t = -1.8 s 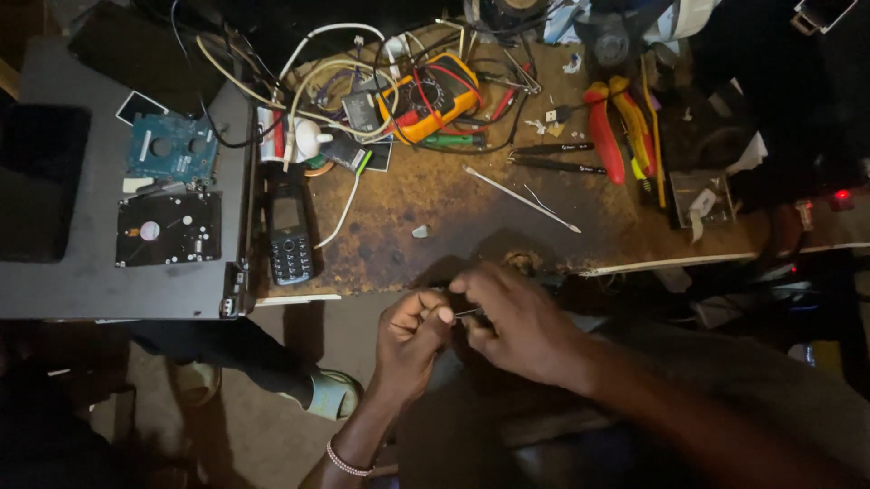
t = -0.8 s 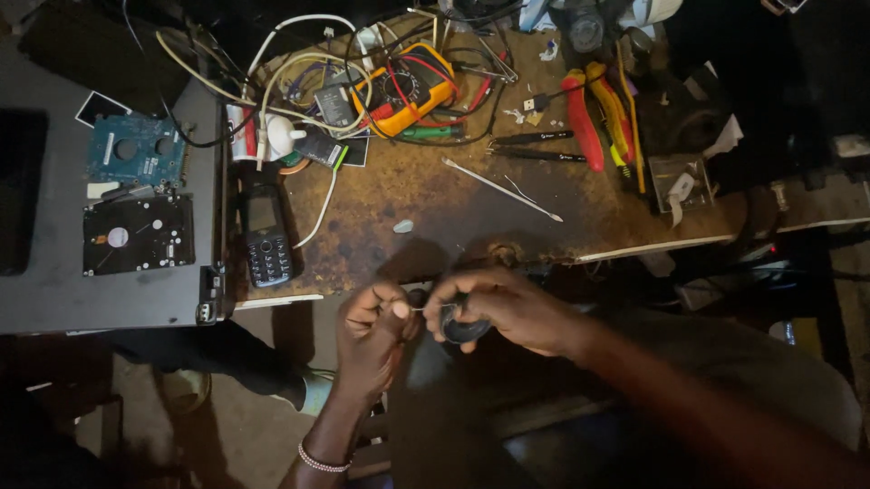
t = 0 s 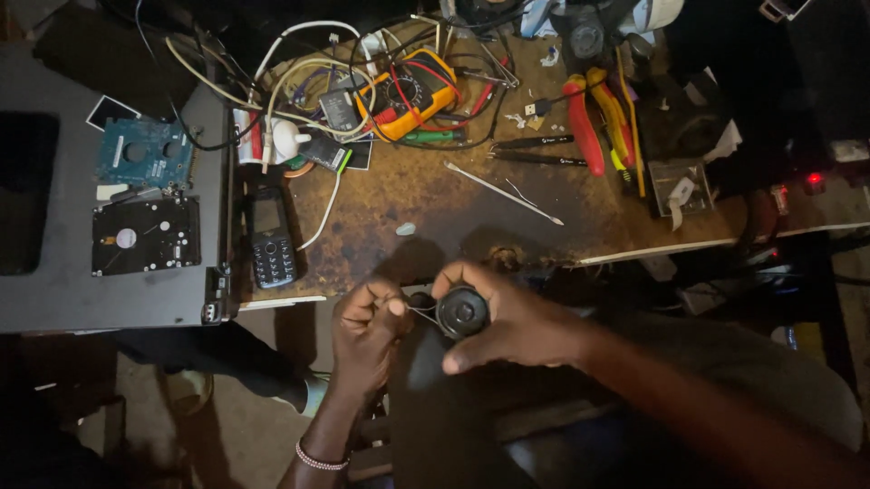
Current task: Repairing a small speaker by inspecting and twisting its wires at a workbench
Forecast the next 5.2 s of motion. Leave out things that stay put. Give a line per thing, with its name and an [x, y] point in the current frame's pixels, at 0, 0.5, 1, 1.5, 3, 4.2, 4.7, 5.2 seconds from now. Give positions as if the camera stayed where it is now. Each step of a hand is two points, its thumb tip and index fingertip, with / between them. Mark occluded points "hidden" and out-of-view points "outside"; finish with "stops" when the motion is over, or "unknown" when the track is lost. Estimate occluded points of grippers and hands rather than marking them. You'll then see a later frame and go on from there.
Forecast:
small round black speaker with wires: [462, 312] [458, 312] [452, 308] [464, 315] [460, 320] [462, 327] [464, 317] [470, 332]
left hand: [403, 298]/[404, 311] [398, 299]/[395, 311] [400, 303]/[395, 315] [413, 307]/[409, 322] [414, 309]/[410, 324] [408, 307]/[403, 320] [416, 308]/[412, 320] [421, 312]/[416, 322]
right hand: [447, 367]/[436, 299] [449, 282]/[429, 291] [434, 350]/[419, 288] [449, 284]/[441, 290] [440, 290]/[433, 293] [441, 298]/[436, 318] [440, 361]/[434, 326] [444, 308]/[436, 319]

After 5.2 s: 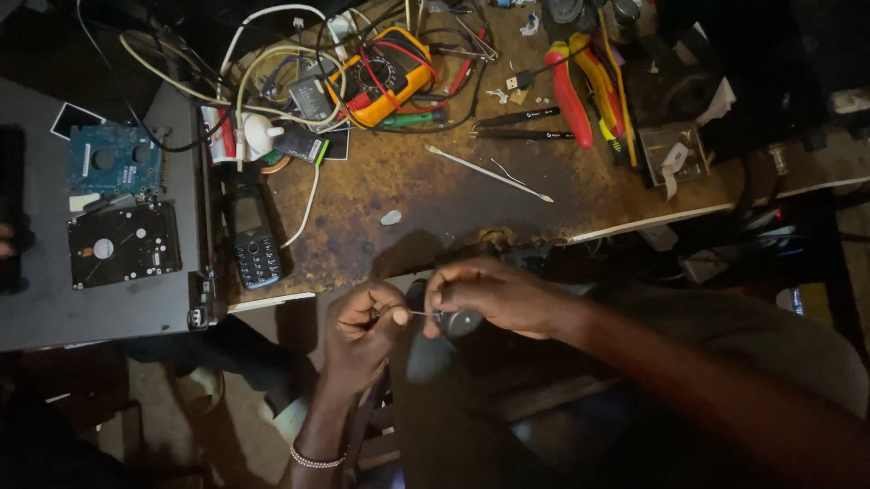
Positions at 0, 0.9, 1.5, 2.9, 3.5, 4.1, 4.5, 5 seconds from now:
left hand: [408, 304]/[404, 314] [415, 306]/[412, 319] [400, 300]/[403, 284] [397, 283]/[399, 266] [404, 284]/[404, 268] [410, 286]/[416, 271] [424, 293]/[410, 282] [418, 290]/[414, 283]
right hand: [430, 298]/[424, 310] [425, 316]/[427, 318] [434, 297]/[431, 299] [423, 286]/[429, 291] [427, 287]/[432, 296] [423, 298]/[427, 295] [428, 292]/[432, 293] [425, 295]/[426, 297]

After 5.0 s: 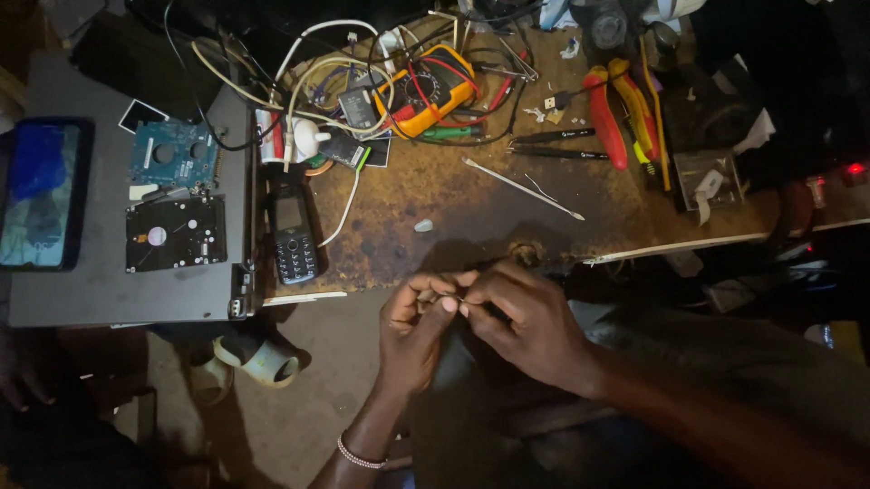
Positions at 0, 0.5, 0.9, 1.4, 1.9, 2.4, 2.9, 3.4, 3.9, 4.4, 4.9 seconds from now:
small round black speaker with wires: hidden hidden hidden hidden hidden [489, 335] [490, 340] [491, 338] [486, 341] [494, 328] [499, 317]
left hand: [455, 295]/[451, 289] [456, 297]/[456, 289] [460, 299]/[461, 293] [457, 301]/[456, 296] [451, 294]/[449, 295] [448, 289]/[452, 301] [445, 294]/[449, 306] [445, 292]/[449, 304] [446, 293]/[447, 301] [448, 302]/[449, 308] [470, 314]/[469, 314]
right hand: [465, 301]/[465, 303] [463, 304]/[459, 297] [465, 302]/[462, 297] [465, 304]/[463, 291] [463, 306]/[466, 296] [466, 301]/[458, 305] [458, 313]/[458, 315] [460, 304]/[457, 311] [456, 310]/[458, 319] [475, 295]/[472, 304] [483, 282]/[479, 294]

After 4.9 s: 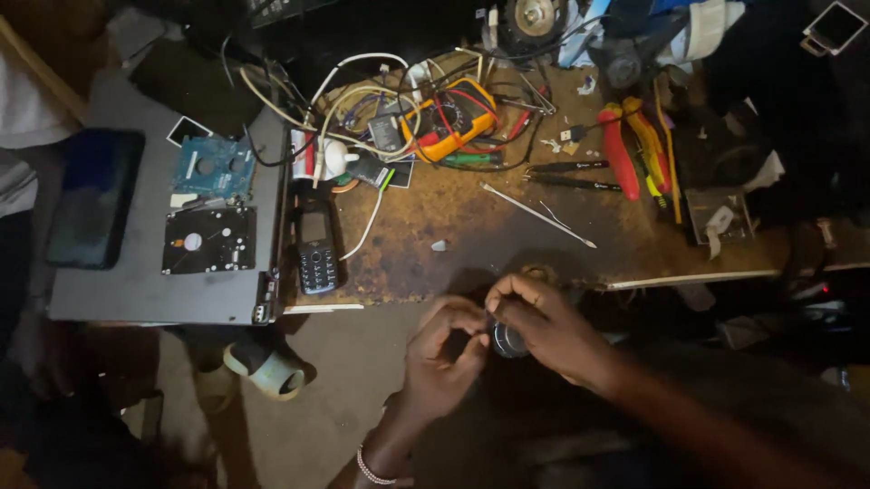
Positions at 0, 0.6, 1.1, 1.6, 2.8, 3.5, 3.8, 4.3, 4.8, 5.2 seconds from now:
small round black speaker with wires: [510, 337] [506, 346] [501, 354] [495, 356] [489, 349] [490, 322] [489, 319] [490, 317] [491, 314] [488, 323]
left hand: [483, 332]/[482, 331] [477, 326]/[474, 325] [479, 323]/[472, 328] [472, 324]/[467, 331] [464, 314]/[459, 321] [454, 317]/[459, 290] [463, 312]/[460, 292] [459, 309]/[455, 294] [453, 306]/[450, 290] [459, 305]/[456, 304]
right hand: [496, 303]/[491, 314] [490, 312]/[489, 327] [486, 317]/[481, 323] [485, 317]/[480, 323] [481, 331]/[471, 325] [488, 323]/[474, 296] [482, 327]/[468, 289] [488, 322]/[473, 288] [490, 323]/[476, 289] [486, 327]/[471, 295]

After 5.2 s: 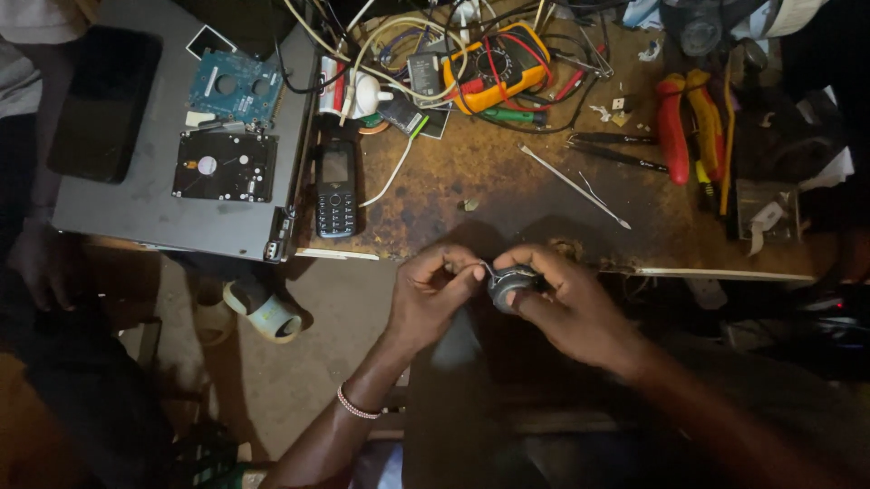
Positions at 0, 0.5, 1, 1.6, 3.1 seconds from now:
small round black speaker with wires: [513, 289] [516, 295] [515, 299] [520, 300] [521, 317]
left hand: [484, 267]/[481, 266] [483, 275]/[485, 280] [483, 278]/[488, 285] [502, 294]/[491, 299] [500, 294]/[510, 285]
right hand: [510, 293]/[497, 259] [505, 286]/[501, 269] [506, 290]/[498, 280] stops

